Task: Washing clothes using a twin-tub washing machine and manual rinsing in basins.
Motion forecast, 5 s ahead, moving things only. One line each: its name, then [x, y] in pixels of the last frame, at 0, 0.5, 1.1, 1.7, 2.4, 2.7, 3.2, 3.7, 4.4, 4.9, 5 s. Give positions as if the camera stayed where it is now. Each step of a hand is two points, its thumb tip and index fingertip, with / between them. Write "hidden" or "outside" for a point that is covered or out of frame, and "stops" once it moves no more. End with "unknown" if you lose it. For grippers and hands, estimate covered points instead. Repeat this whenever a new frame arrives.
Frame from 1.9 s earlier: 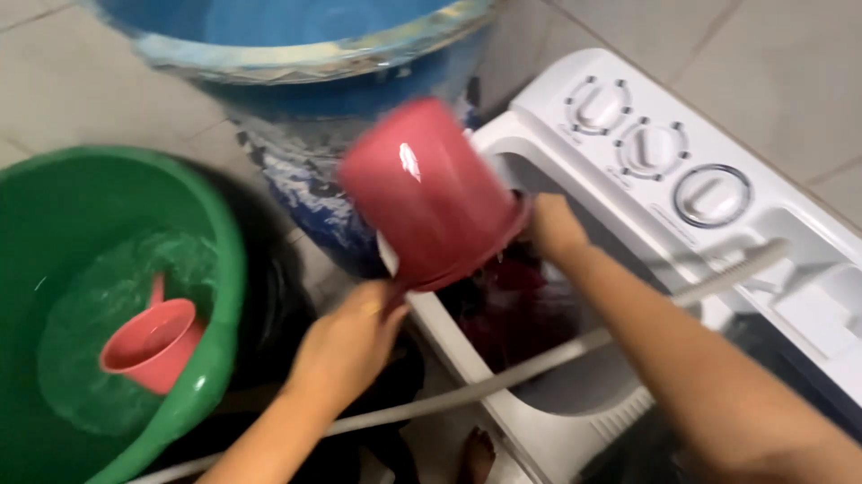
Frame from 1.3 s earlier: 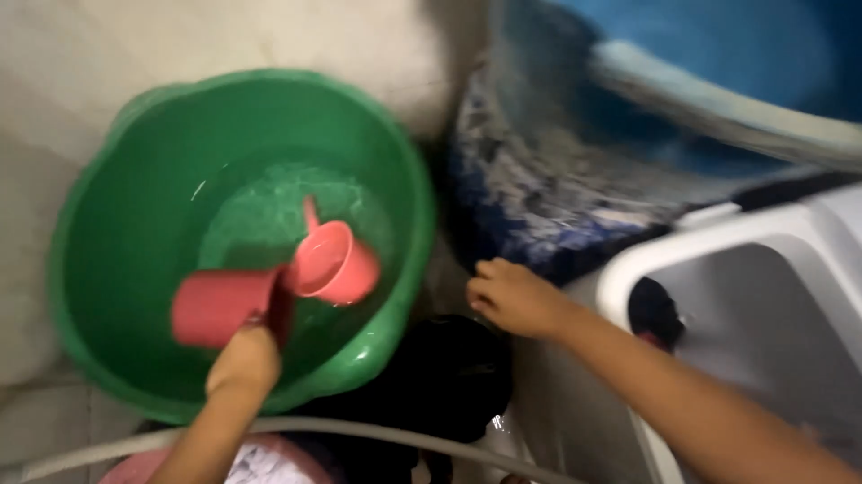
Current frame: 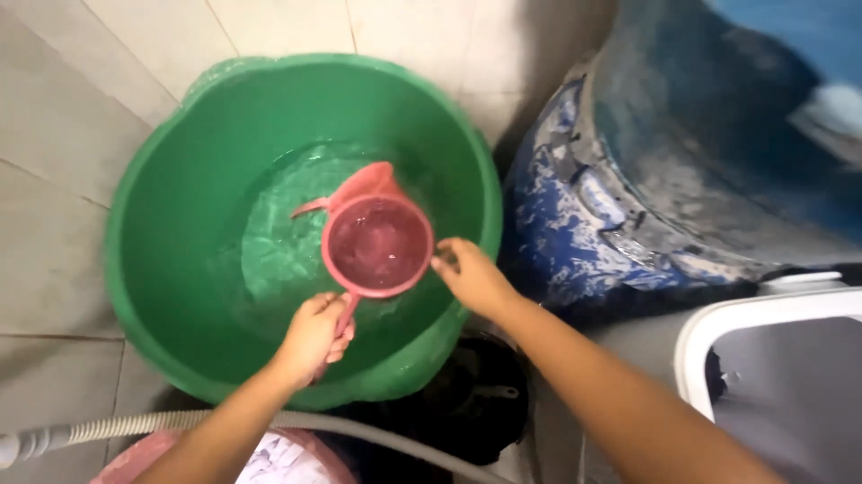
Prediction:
dark red plastic dipper: [377, 246] outside outside outside [257, 272] [331, 276] [415, 224] outside outside [803, 348] [582, 281]
left hand: [346, 296]/[351, 313] [615, 363]/[594, 408] [859, 478]/[808, 455] [816, 480]/[813, 457] [277, 296]/[270, 306] [356, 307]/[345, 311] [376, 275]/[376, 299] [719, 422]/[686, 453] outside [595, 427]/[568, 398] [471, 366]/[437, 346]
right hand: [435, 262]/[439, 247] [747, 257]/[682, 273] [747, 403]/[735, 391] [773, 379]/[795, 346] [503, 312]/[504, 300] [477, 286]/[470, 277] [487, 253]/[488, 241] [718, 353]/[703, 341] [728, 413]/[726, 388] [723, 350]/[726, 340] [683, 342]/[686, 347]

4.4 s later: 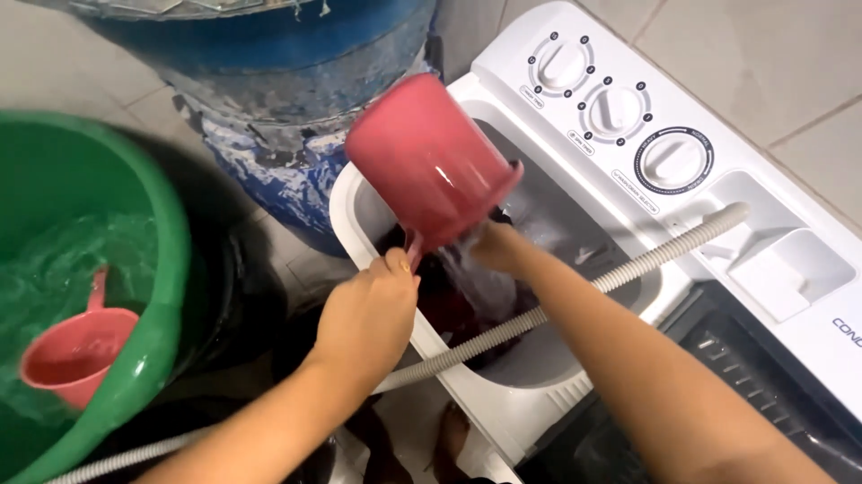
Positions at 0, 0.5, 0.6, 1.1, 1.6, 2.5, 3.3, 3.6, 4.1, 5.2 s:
dark red plastic dipper: [431, 160] [183, 201] [28, 248] outside [81, 255] stops
bright pink plastic dipper: [81, 356] [81, 356] [81, 356] [81, 356] [189, 338] [131, 266] [53, 243] [183, 219] [405, 190] outside
left hand: [417, 282]/[397, 279] [239, 338]/[210, 331] [143, 356]/[103, 359] outside [129, 303]/[142, 298] [139, 300]/[153, 305] [7, 311]/[21, 326] [102, 305]/[111, 331] [360, 265]/[355, 250] outside
right hand: [472, 249]/[469, 231] [388, 210]/[397, 201] [349, 223]/[366, 225] [173, 323]/[157, 318] [146, 331]/[143, 324] [156, 322]/[156, 315] [191, 290]/[187, 297] [317, 238]/[318, 255] [469, 258]/[472, 255] [221, 263]/[245, 265]

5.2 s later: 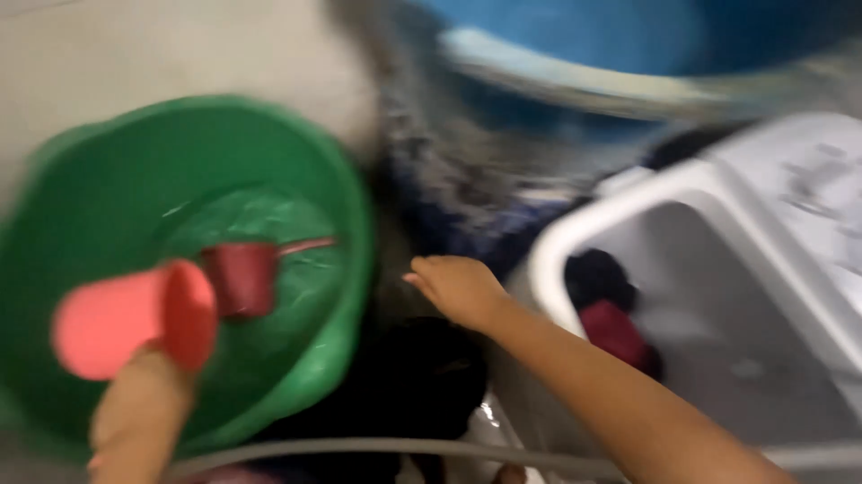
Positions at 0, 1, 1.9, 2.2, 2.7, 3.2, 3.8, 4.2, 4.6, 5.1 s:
bright pink plastic dipper: [137, 321] [275, 277] [611, 267] [645, 262] [678, 267] [172, 296] [224, 316] [259, 279] [358, 214] [608, 262]
left hand: [171, 363]/[147, 366] [265, 312]/[273, 323] [571, 342]/[549, 335] [613, 339]/[597, 322] [591, 354]/[598, 335] [202, 353]/[179, 349] [253, 345]/[241, 340] [242, 333]/[251, 338] [322, 306]/[332, 316] [585, 344]/[564, 323]
right hand: [411, 279]/[425, 283] [328, 274]/[314, 260] [592, 292]/[593, 270] [606, 316]/[600, 304] [589, 287]/[592, 263] [425, 259]/[441, 262] [325, 270]/[312, 262] [327, 270]/[314, 257] [452, 250]/[456, 255] [595, 303]/[591, 300]

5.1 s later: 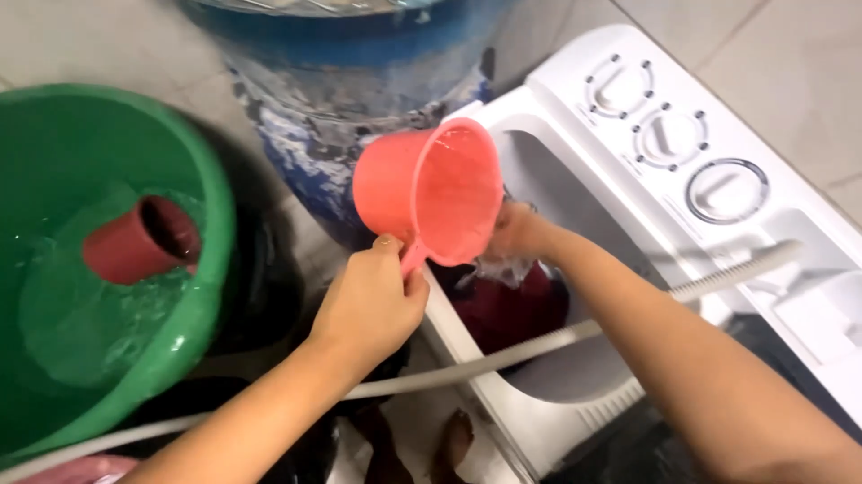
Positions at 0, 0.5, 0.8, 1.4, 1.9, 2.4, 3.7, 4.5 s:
bright pink plastic dipper: [430, 190] [519, 148] [368, 161] outside [107, 315] outside [674, 199] [53, 290]
left hand: [415, 271]/[401, 255] [435, 269]/[437, 261] [348, 280]/[343, 273] [61, 397]/[53, 404] [165, 347]/[166, 354] [107, 300]/[116, 305] [485, 261]/[486, 251] [93, 307]/[65, 306]
right hand: [473, 242]/[473, 241] [486, 231]/[486, 213] [482, 187]/[485, 170] [220, 283]/[214, 278] [206, 266]/[196, 263] [259, 214]/[270, 212] [519, 220]/[521, 187] [530, 242]/[520, 217]

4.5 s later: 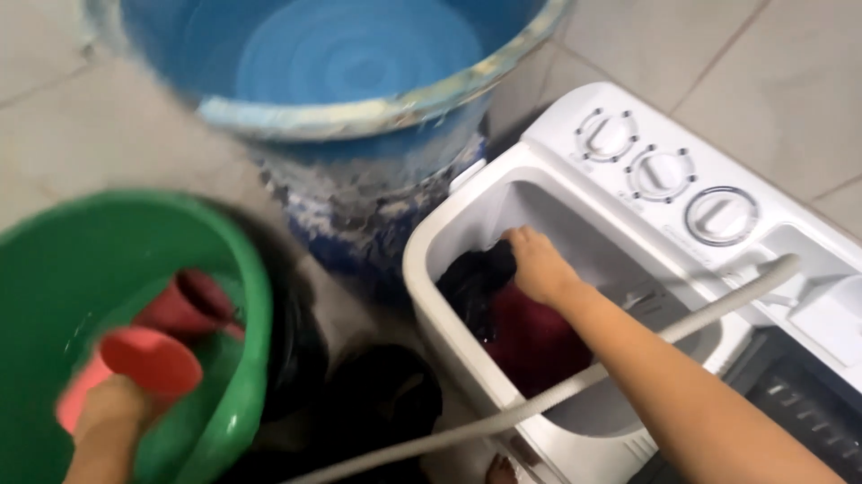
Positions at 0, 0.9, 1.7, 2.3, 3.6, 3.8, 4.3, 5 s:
bright pink plastic dipper: [132, 374] hidden hidden outside stops
white wash timer knob: [607, 136] [598, 112] [579, 127] stops
left hand: [156, 387]/[133, 390] [594, 128]/[579, 104] [578, 177]/[579, 162] [518, 279]/[532, 237] [484, 290]/[483, 282] [486, 291]/[484, 285] [489, 295]/[487, 290] [488, 297]/[486, 292]
right hand: [522, 258]/[509, 238] [646, 226]/[654, 191] [615, 242]/[615, 211] [553, 294]/[549, 253] [478, 368]/[481, 351] [479, 369]/[482, 351] [481, 369]/[482, 355] [480, 369]/[486, 362]

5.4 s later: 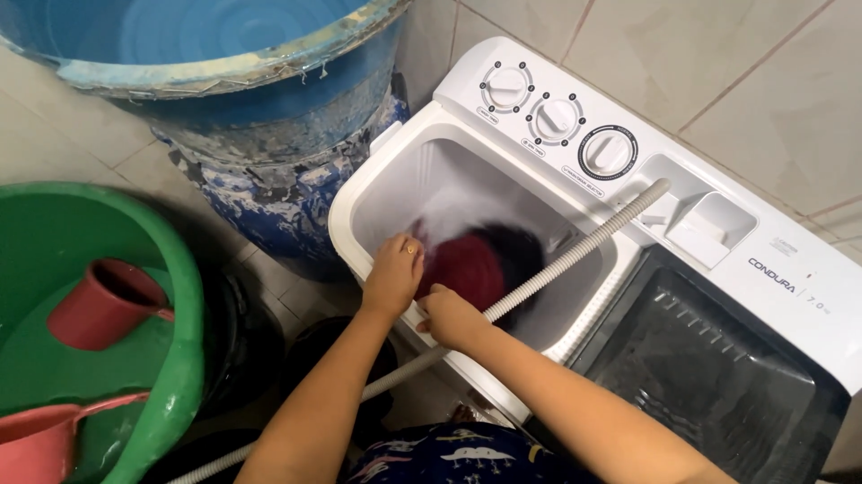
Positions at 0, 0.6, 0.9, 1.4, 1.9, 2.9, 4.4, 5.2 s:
bright pink plastic dipper: [34, 442] [34, 442] [34, 442] [34, 442] [34, 442] [135, 362] [421, 29] outside
left hand: [421, 257]/[420, 253] [423, 260]/[423, 254] [427, 263]/[426, 255] [202, 303]/[195, 298] [144, 391]/[134, 430] [131, 396]/[137, 391] [331, 165]/[332, 136] [157, 33]/[151, 27]
right hand: [419, 330]/[428, 322] [421, 331]/[428, 320] [424, 331]/[428, 317] [327, 298]/[310, 294] [166, 336]/[153, 341] [158, 320]/[144, 323] [438, 136]/[433, 134] outside

